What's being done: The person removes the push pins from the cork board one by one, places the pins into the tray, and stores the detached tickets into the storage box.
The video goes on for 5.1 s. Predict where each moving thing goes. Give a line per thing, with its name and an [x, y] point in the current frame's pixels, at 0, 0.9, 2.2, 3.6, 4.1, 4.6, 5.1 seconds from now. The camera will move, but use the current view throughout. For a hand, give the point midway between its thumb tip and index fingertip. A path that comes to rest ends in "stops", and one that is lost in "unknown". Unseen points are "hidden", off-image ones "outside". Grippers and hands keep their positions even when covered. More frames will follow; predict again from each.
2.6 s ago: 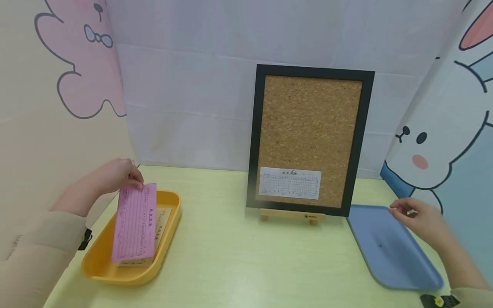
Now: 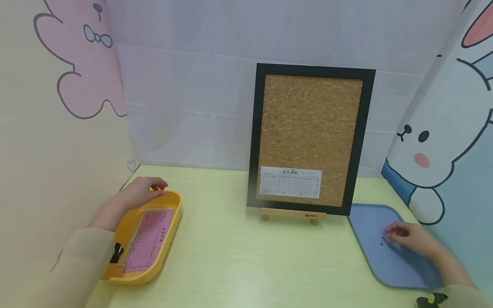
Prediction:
left hand: [165, 190] [180, 172] [230, 171] [263, 175] [266, 173] stops
right hand: [386, 236] [383, 213] [352, 181] [300, 172] [296, 171] stops

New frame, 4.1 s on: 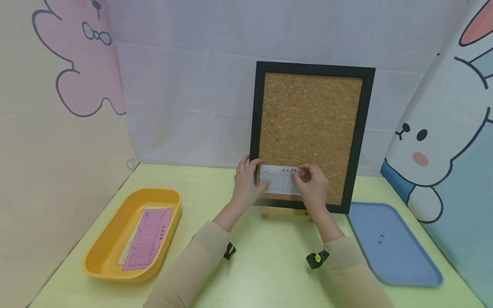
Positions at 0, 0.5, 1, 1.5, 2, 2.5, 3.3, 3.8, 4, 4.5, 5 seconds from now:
left hand: [265, 172] [267, 174] [268, 174] [268, 181] [267, 187] [263, 186] [262, 180] stops

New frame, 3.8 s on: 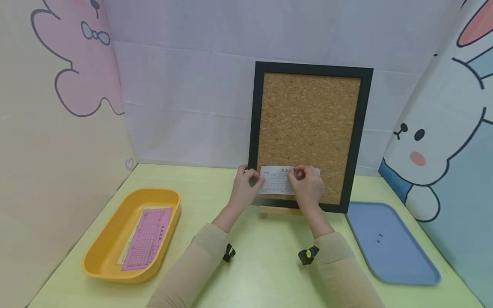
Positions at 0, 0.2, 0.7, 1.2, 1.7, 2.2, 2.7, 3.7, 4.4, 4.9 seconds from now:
white paper ticket: [289, 181] [289, 180] [289, 181] [289, 180] [287, 181] [282, 177] [276, 173] [221, 181] [171, 195] [144, 208]
small push pin: [293, 169] [292, 169] [293, 169] [296, 170] [299, 169] [315, 167] [333, 167] [373, 173] [389, 190] [389, 203]
left hand: [261, 180] [261, 180] [261, 179] [261, 179] [259, 179] [255, 175] [249, 168] [199, 155] [159, 162] [143, 173]
right hand: [292, 171] [293, 171] [293, 171] [296, 171] [299, 171] [316, 169] [334, 168] [376, 176] [391, 194] [390, 207]

